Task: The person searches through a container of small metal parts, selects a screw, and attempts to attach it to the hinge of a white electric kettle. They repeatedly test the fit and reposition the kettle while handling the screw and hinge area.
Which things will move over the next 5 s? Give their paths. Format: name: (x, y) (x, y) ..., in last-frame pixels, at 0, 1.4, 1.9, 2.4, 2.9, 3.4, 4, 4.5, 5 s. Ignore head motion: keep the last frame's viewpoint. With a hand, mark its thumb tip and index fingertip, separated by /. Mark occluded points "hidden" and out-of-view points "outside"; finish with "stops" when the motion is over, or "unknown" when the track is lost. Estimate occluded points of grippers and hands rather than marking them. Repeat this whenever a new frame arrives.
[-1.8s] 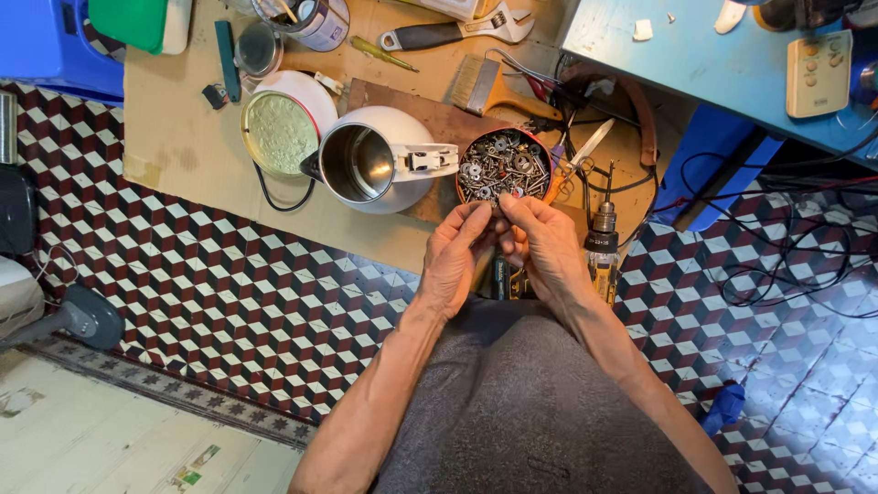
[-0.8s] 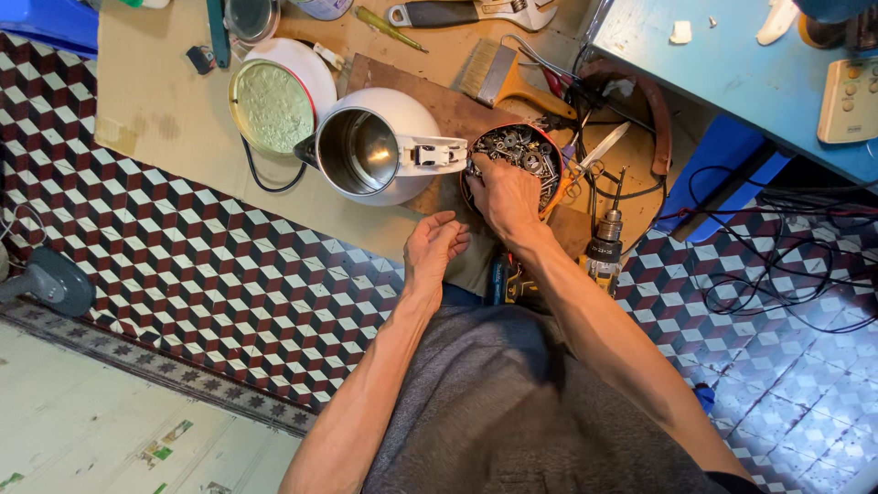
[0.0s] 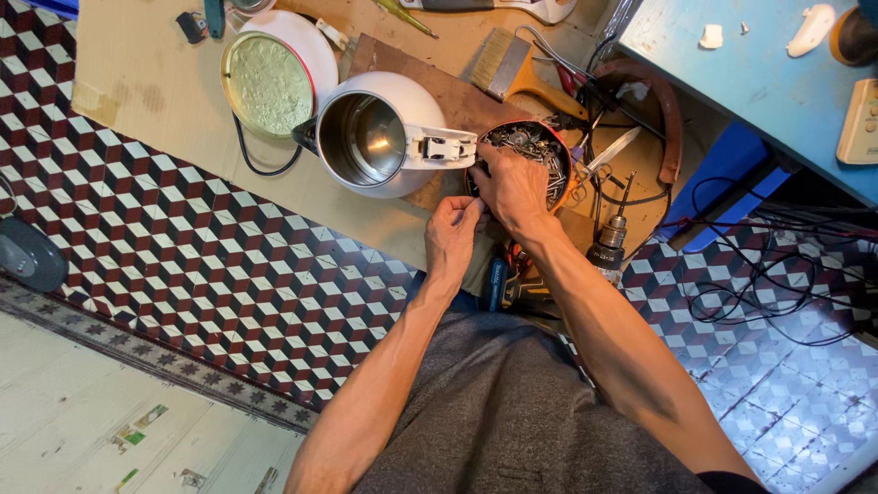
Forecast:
left hand: (479, 202)/(478, 204) (500, 194)/(482, 149) (498, 177)/(487, 150) (488, 150)/(484, 150) (491, 175)/(496, 173) (509, 186)/(514, 183) (496, 188)/(499, 198) (480, 195)/(483, 207) (481, 200)/(482, 213)
right hand: (477, 168)/(481, 147) (514, 166)/(501, 144) (521, 166)/(518, 156) (520, 168)/(522, 164) (539, 175)/(532, 165) (526, 184)/(520, 174) (510, 185)/(512, 176) (512, 181)/(518, 174) (504, 171)/(523, 160)

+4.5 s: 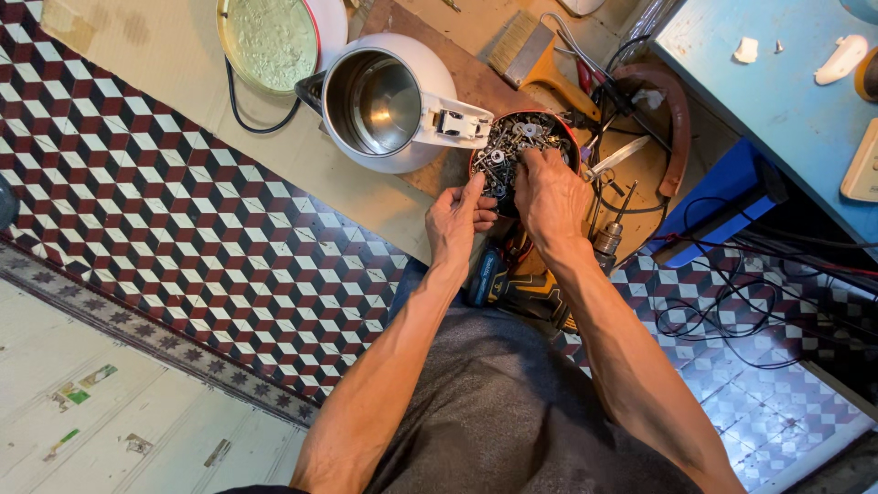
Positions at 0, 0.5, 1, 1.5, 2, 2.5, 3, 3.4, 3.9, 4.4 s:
small round metal nut: hidden hidden hidden (546, 143) (552, 161) (552, 169) (548, 170) (549, 176) (536, 181) hidden
left hand: (478, 179)/(479, 193) (478, 185)/(477, 200) (480, 192)/(479, 204) (483, 192)/(480, 203) (491, 196)/(483, 205) (543, 188)/(546, 160) (545, 185)/(547, 162) (544, 186)/(548, 164) (540, 190)/(542, 169) (543, 195)/(539, 176)
right hand: (514, 170)/(521, 163) (507, 158)/(528, 149) (485, 177)/(489, 162) (541, 144)/(549, 133) (568, 163)/(555, 160) (569, 174)/(558, 164) (567, 178)/(555, 166) (559, 183)/(554, 169) (560, 178)/(558, 164) (543, 183)/(542, 173)

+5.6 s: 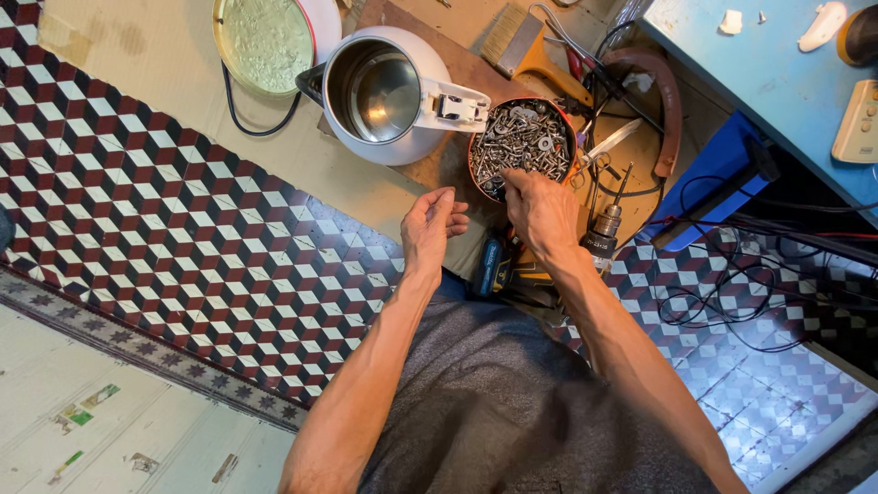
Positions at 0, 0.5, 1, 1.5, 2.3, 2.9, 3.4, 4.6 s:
left hand: (448, 195)/(453, 193) (448, 196)/(454, 195) (451, 200)/(457, 201) (453, 204)/(457, 205) (457, 207)/(459, 208) (459, 206)/(461, 208) (459, 206)/(460, 206) (493, 189)/(492, 175)
right hand: (510, 184)/(505, 174) (526, 170)/(525, 156) (506, 169)/(506, 160) (526, 166)/(514, 149) (536, 171)/(520, 160) (519, 172)/(513, 164) (526, 175)/(520, 161) (501, 216)/(495, 214)

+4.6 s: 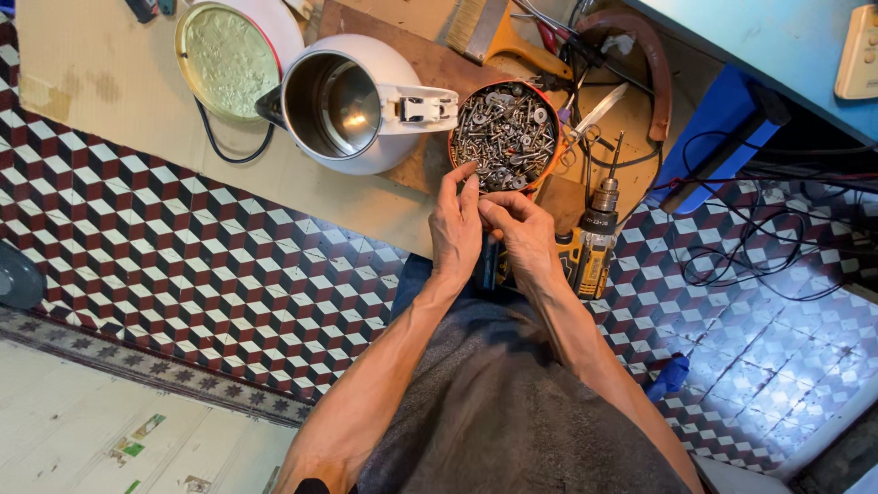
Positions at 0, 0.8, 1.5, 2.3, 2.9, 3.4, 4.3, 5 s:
left hand: (473, 178)/(471, 163) (459, 171)/(463, 161) (468, 171)/(465, 151) (464, 172)/(458, 172) (467, 173)/(466, 162) (467, 168)/(462, 147) (501, 180)/(490, 154) (474, 167)/(466, 147)
right hand: (486, 204)/(481, 202) (526, 176)/(523, 180) stops

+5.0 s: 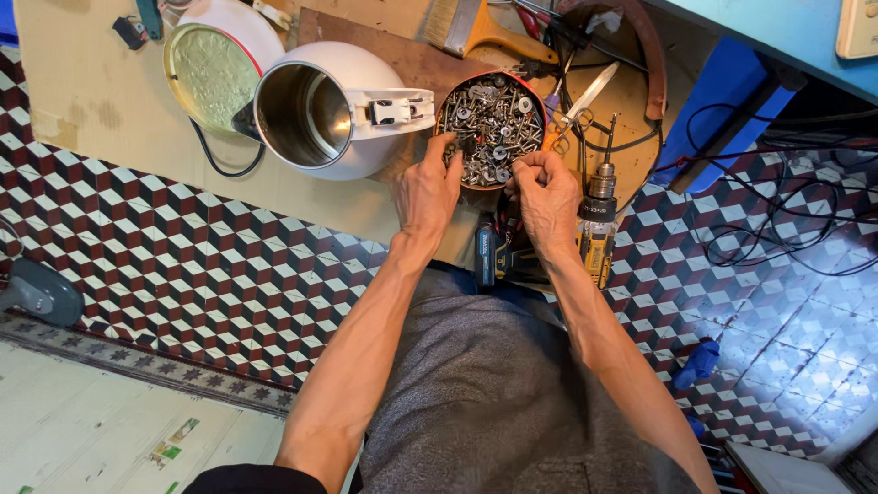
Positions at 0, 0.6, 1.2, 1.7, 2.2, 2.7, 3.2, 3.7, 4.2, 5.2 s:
left hand: (462, 157)/(453, 137) (481, 155)/(471, 137) (456, 155)/(449, 135) (460, 175)/(454, 152) (469, 181)/(470, 160) (469, 172)/(455, 155) (466, 169)/(461, 157) (463, 179)/(460, 171) (465, 191)/(467, 177) (470, 177)/(470, 172)
right hand: (518, 162)/(517, 166) (515, 163)/(515, 168) (514, 162)/(514, 166) (513, 162)/(512, 167) (490, 146)/(495, 150) (498, 159)/(502, 157) (499, 161)/(503, 161) (496, 160)/(498, 161) (501, 157)/(497, 164) (510, 153)/(506, 159)

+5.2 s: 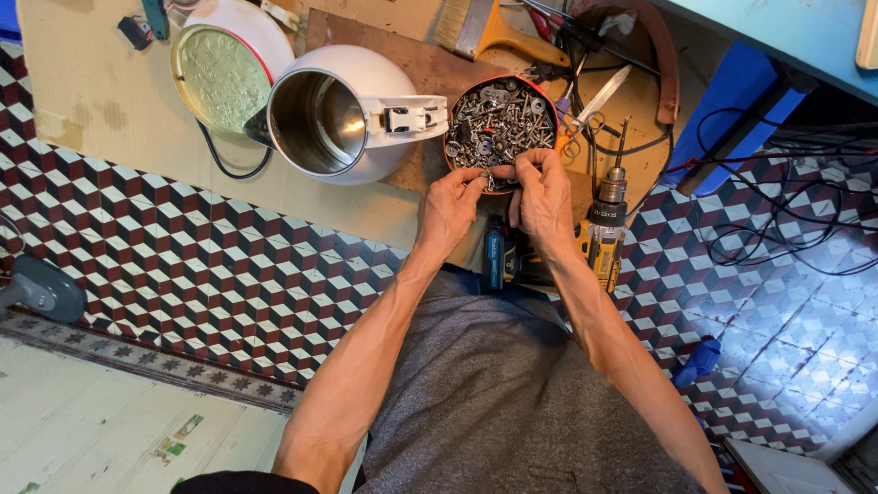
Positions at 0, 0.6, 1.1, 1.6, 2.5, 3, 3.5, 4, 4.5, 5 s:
left hand: (482, 179)/(481, 174) (467, 175)/(465, 153) (468, 178)/(461, 150) (472, 175)/(469, 160) (486, 171)/(475, 139) (498, 168)/(494, 136) (488, 174)/(475, 157) (452, 173)/(453, 166) (494, 160)/(488, 138) (495, 166)/(487, 146)
right hand: (523, 156)/(519, 162) (527, 166)/(523, 170) (517, 154)/(518, 155) (529, 150)/(527, 151) (541, 145)/(539, 146) (537, 141)/(536, 144) (537, 137)/(536, 140) (480, 170)/(485, 163) (535, 176)/(533, 165) (554, 168)/(553, 156)

